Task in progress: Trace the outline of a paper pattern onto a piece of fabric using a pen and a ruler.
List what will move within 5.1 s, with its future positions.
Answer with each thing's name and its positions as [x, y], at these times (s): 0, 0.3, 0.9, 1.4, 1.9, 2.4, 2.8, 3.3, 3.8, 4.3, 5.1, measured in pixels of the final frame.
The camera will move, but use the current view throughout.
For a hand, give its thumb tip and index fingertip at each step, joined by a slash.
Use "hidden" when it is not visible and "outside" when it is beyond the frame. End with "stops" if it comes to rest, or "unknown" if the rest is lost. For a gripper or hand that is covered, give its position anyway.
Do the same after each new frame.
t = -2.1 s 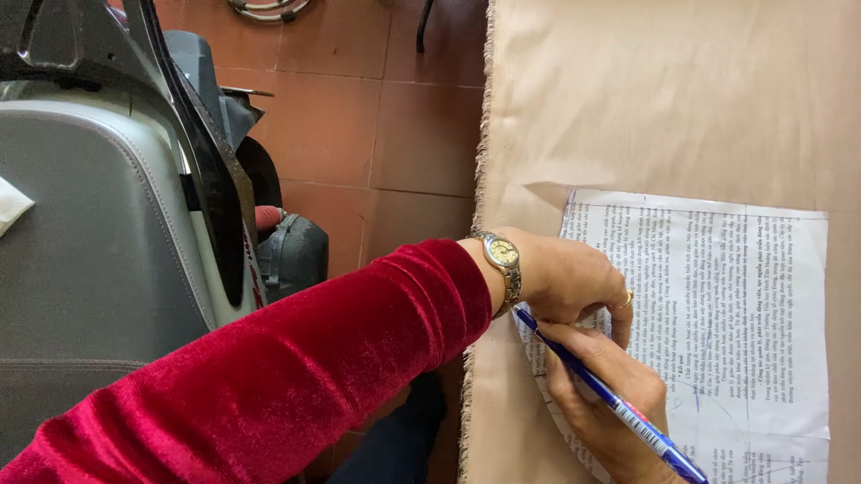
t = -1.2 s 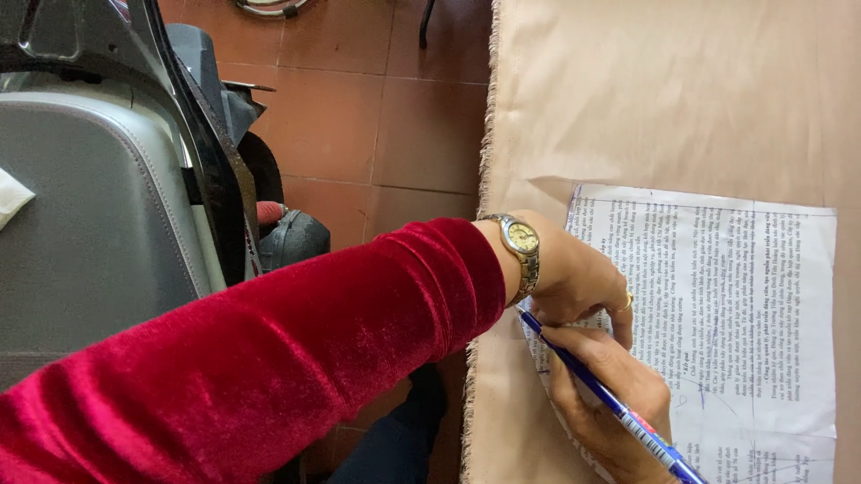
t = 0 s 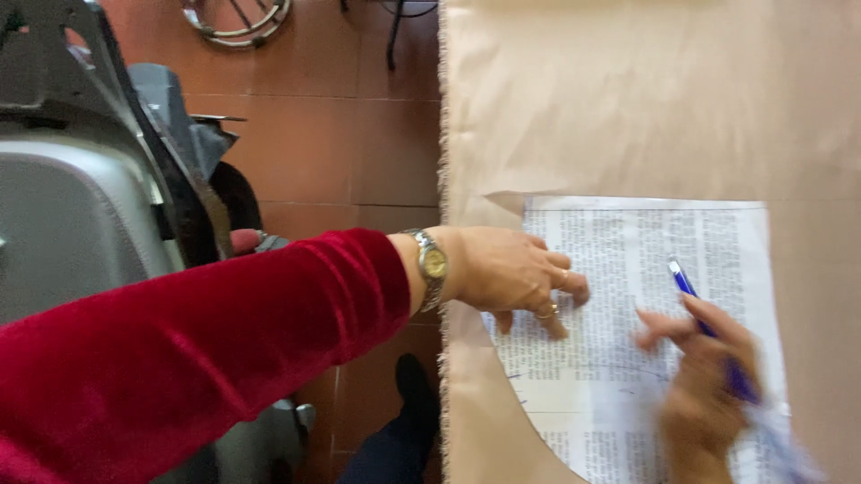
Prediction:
blue ballpoint pen: [737, 370] [629, 419] [577, 403] [579, 401] [579, 400] [583, 398] [585, 399] [592, 404] [609, 411] [601, 409] [623, 410]
left hand: [504, 330]/[561, 341] [506, 331]/[559, 350] [510, 335]/[560, 356] [506, 330]/[560, 350] [508, 333]/[561, 350] [508, 328]/[560, 348] [507, 327]/[562, 348] [504, 332]/[560, 348] [502, 336]/[562, 345] [498, 338]/[530, 332] [496, 338]/[528, 331]
right hand: [708, 351]/[696, 305] [573, 389]/[552, 359] [522, 367]/[512, 350] [522, 365]/[512, 348] [523, 365]/[511, 346] [522, 363]/[512, 346] [525, 363]/[513, 348] [529, 366]/[516, 356] [540, 371]/[529, 364] [533, 371]/[522, 364] [551, 385]/[544, 369]

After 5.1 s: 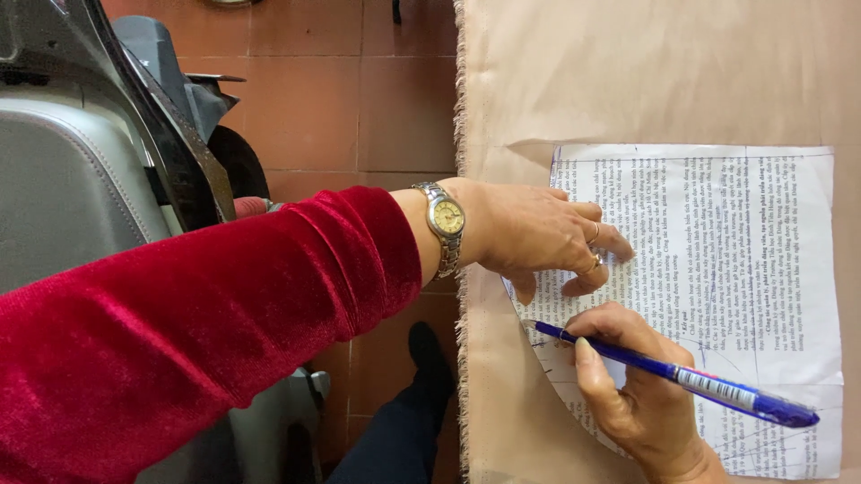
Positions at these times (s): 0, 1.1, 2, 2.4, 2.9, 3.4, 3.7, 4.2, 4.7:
blue ballpoint pen: [667, 371] [660, 372] [668, 382] [673, 384] [677, 382] [683, 378] [694, 397] [677, 395] [679, 395]
left hand: [521, 298]/[557, 291] [522, 302]/[558, 291] [519, 297]/[560, 289] [522, 308]/[556, 291] [521, 311]/[560, 290] [528, 326]/[562, 291] [527, 323]/[561, 287] [541, 336]/[581, 293] [541, 337]/[583, 290]
right hand: [585, 346]/[577, 329] [581, 343]/[570, 327] [586, 353]/[573, 339] [588, 356]/[576, 343] [594, 358]/[582, 347] [598, 356]/[590, 347] [608, 362]/[595, 341] [590, 364]/[580, 350] [592, 362]/[579, 354]

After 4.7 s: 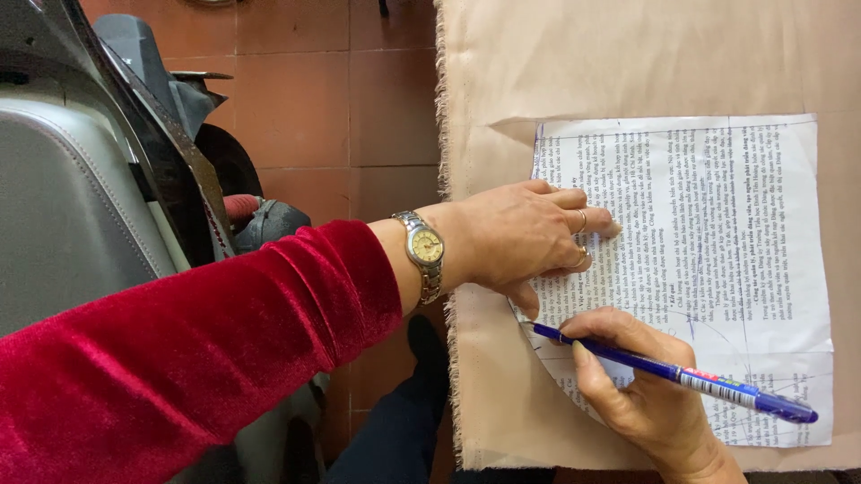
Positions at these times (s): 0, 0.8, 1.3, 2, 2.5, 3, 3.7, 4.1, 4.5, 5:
blue ballpoint pen: [667, 371] [675, 363] [680, 362] [682, 384] [684, 382] [689, 379] [763, 383] [772, 253] [781, 197] [777, 189]
left hand: [532, 321]/[572, 273] [532, 321]/[571, 273] [531, 320]/[576, 270] [531, 322]/[606, 271] [532, 320]/[610, 288] [533, 332]/[580, 293] [528, 331]/[596, 281] [528, 332]/[584, 281] [535, 322]/[559, 281] [558, 250]/[608, 205]
right hand: [581, 343]/[568, 335] [584, 347]/[576, 341] [590, 350]/[577, 343] [591, 360]/[582, 347] [595, 361]/[584, 351] [597, 366]/[586, 360] [729, 331]/[716, 309] [737, 228]/[752, 186] [751, 181]/[762, 145] [753, 171]/[772, 135]

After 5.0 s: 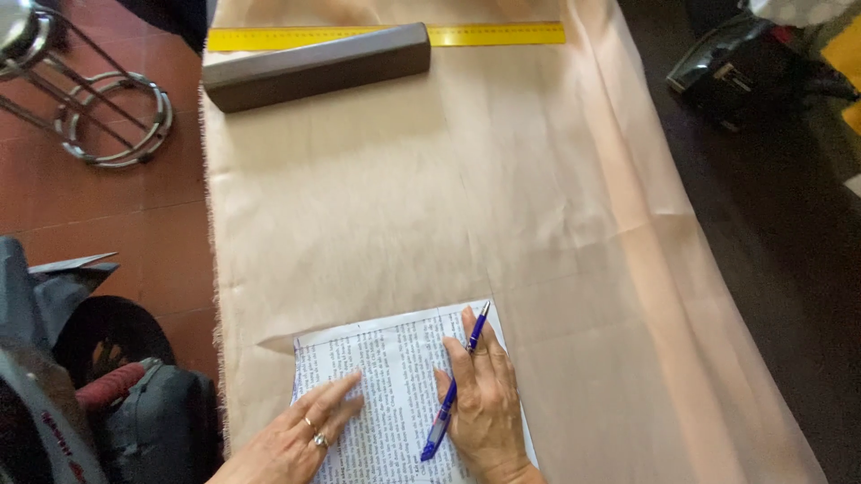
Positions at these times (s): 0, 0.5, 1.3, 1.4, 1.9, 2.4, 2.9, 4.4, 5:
blue ballpoint pen: [455, 383] [447, 383] [454, 382] [454, 383] [452, 384] [455, 382] outside outside outside
left hand: [326, 445]/[357, 401] outside/[348, 388] outside/[360, 384] outside/[357, 384] [341, 472]/[349, 456] outside outside outside outside
right hand: [439, 370]/[447, 340] [427, 368]/[436, 340] [435, 371]/[441, 343] [436, 371]/[443, 347] [434, 378]/[438, 353] [437, 380]/[438, 355] outside outside outside

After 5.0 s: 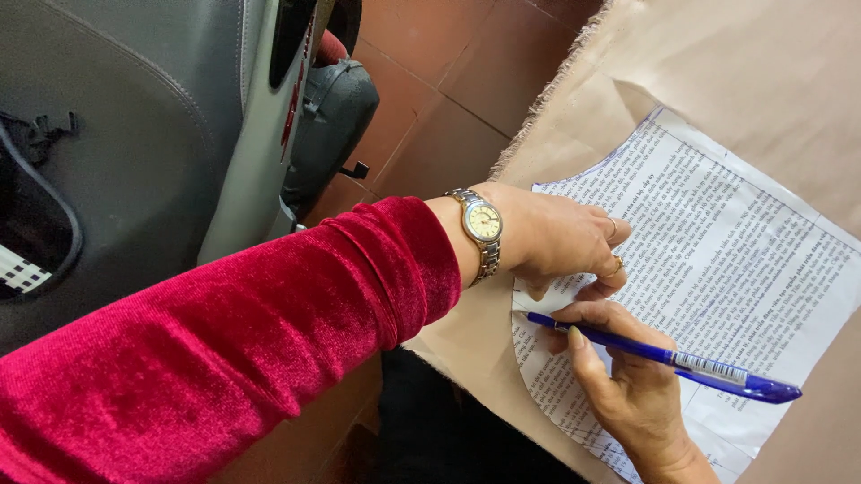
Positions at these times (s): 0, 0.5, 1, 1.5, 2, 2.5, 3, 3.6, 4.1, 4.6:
blue ballpoint pen: [657, 354] [657, 353] [656, 354] [658, 349] [657, 352] [659, 349] [654, 372] [658, 370] [655, 368] [660, 377]
left hand: [529, 275]/[576, 296] [529, 267]/[569, 303] [530, 286]/[574, 299] [527, 294]/[567, 291] [525, 298]/[568, 291] [525, 299]/[569, 294] [523, 297]/[569, 291] [524, 308]/[570, 290] stops
right hand: [570, 331]/[560, 320] [570, 333]/[559, 324] [572, 335]/[560, 323] [568, 327]/[558, 316] [566, 328]/[556, 320] [569, 334]/[556, 325] [563, 341]/[555, 329] [565, 344]/[556, 332] stops

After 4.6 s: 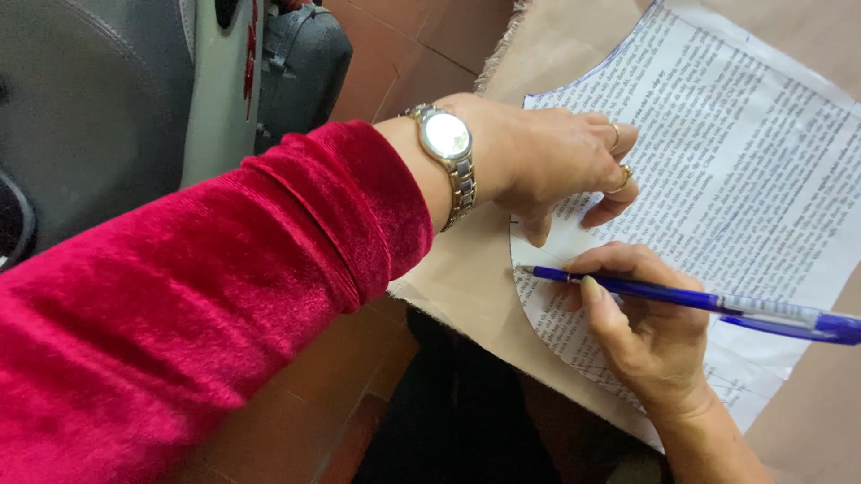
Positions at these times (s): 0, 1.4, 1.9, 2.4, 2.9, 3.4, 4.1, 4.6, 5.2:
blue ballpoint pen: [693, 298] [687, 303] [695, 298] [698, 299] [699, 302] [695, 299] [707, 314] [694, 328] [695, 326]
left hand: [526, 242]/[580, 220] [529, 244]/[581, 221] [539, 228]/[576, 267] [541, 230]/[564, 261] [525, 266]/[560, 258] [525, 267]/[562, 259] [527, 268]/[557, 272] stops
right hand: [587, 277]/[576, 267] [585, 287]/[571, 276] [588, 285]/[581, 272] [586, 288]/[575, 278] [587, 295]/[577, 287] [587, 291]/[578, 281] [593, 294]/[585, 287] [582, 300]/[576, 294] [588, 308]/[573, 298]

